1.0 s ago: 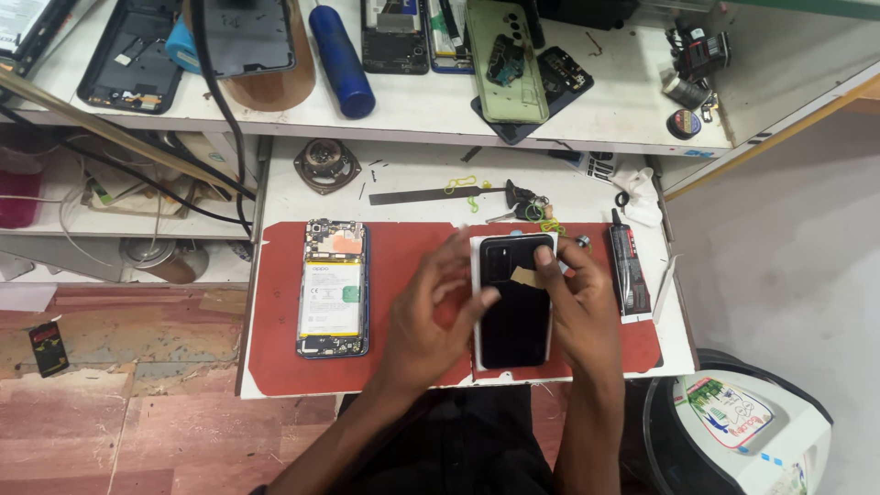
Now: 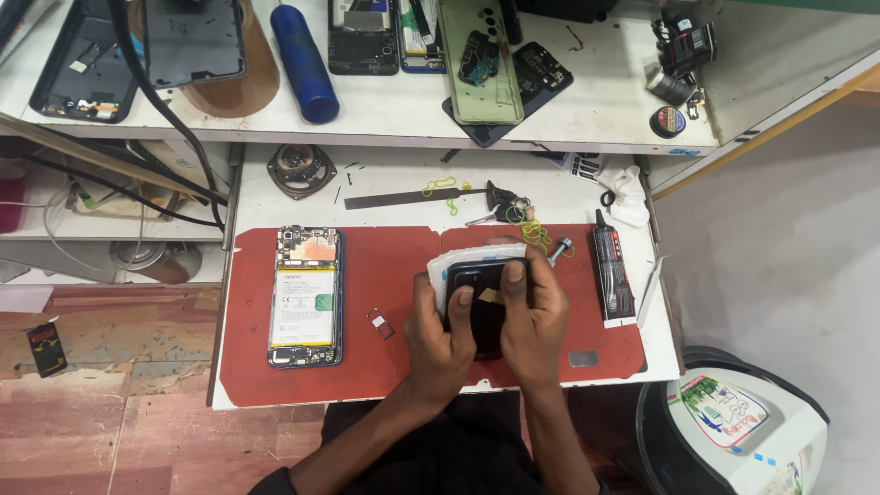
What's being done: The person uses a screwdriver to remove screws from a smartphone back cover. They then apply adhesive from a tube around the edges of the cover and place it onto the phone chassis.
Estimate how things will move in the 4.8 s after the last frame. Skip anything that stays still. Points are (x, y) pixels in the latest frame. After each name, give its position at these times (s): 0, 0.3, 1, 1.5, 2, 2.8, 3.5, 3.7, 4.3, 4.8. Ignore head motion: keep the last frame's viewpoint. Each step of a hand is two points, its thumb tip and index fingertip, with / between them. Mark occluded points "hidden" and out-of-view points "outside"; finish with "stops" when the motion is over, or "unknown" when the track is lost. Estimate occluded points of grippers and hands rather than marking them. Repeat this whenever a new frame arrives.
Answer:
dark phone back cover with white packet: (483, 300) (480, 302) (463, 307) (449, 306) (439, 303) (430, 302) (424, 307) (427, 311) (422, 314) (410, 296)
left hand: (466, 288)/(456, 283) (464, 283)/(457, 279) (437, 257)/(454, 259) (416, 251)/(442, 249) (401, 253)/(425, 250) (386, 250)/(414, 244) (424, 282)/(406, 253) (455, 302)/(403, 249) (446, 311)/(395, 244) (422, 283)/(379, 234)
right hand: (513, 266)/(494, 255) (523, 255)/(488, 248) (501, 268)/(479, 248) (476, 301)/(467, 245) (466, 299)/(456, 249) (457, 319)/(436, 287) (458, 326)/(460, 291) (459, 334)/(462, 294) (451, 336)/(457, 294) (457, 338)/(456, 298)

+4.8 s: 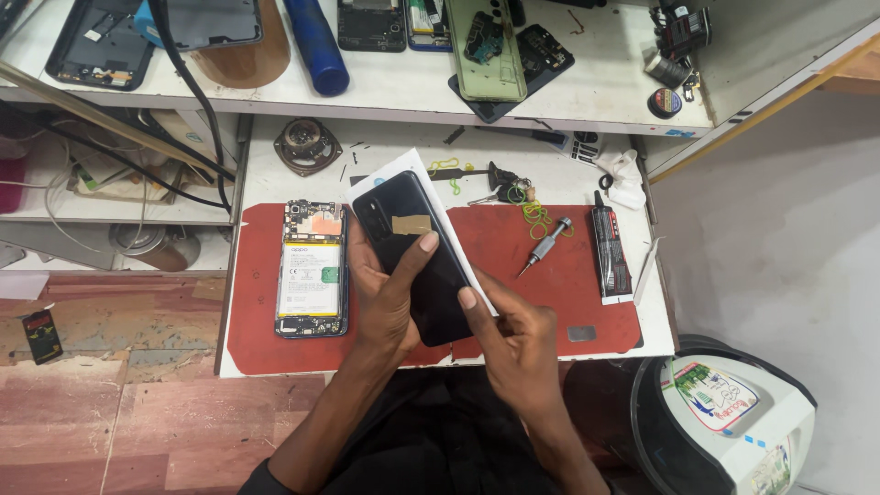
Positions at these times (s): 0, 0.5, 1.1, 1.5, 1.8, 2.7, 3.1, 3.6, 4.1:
dark phone back cover with white packet: (419, 256) (426, 257) (410, 247) (405, 267) (401, 276) (400, 288) (401, 301) (429, 299) (450, 316)
left hand: (432, 241)/(390, 197) (434, 235)/(445, 216) (418, 222)/(434, 204) (416, 228)/(430, 231) (425, 238)/(423, 247) (356, 245)/(408, 229) (356, 285)/(393, 227) (406, 288)/(453, 272) (453, 344)/(461, 247)
right hand: (465, 295)/(463, 261) (481, 287)/(460, 283) (466, 294)/(466, 263) (440, 350)/(434, 324) (440, 348)/(438, 330) (425, 392)/(427, 326) (398, 422)/(421, 323) (392, 426)/(443, 314) (419, 407)/(452, 302)

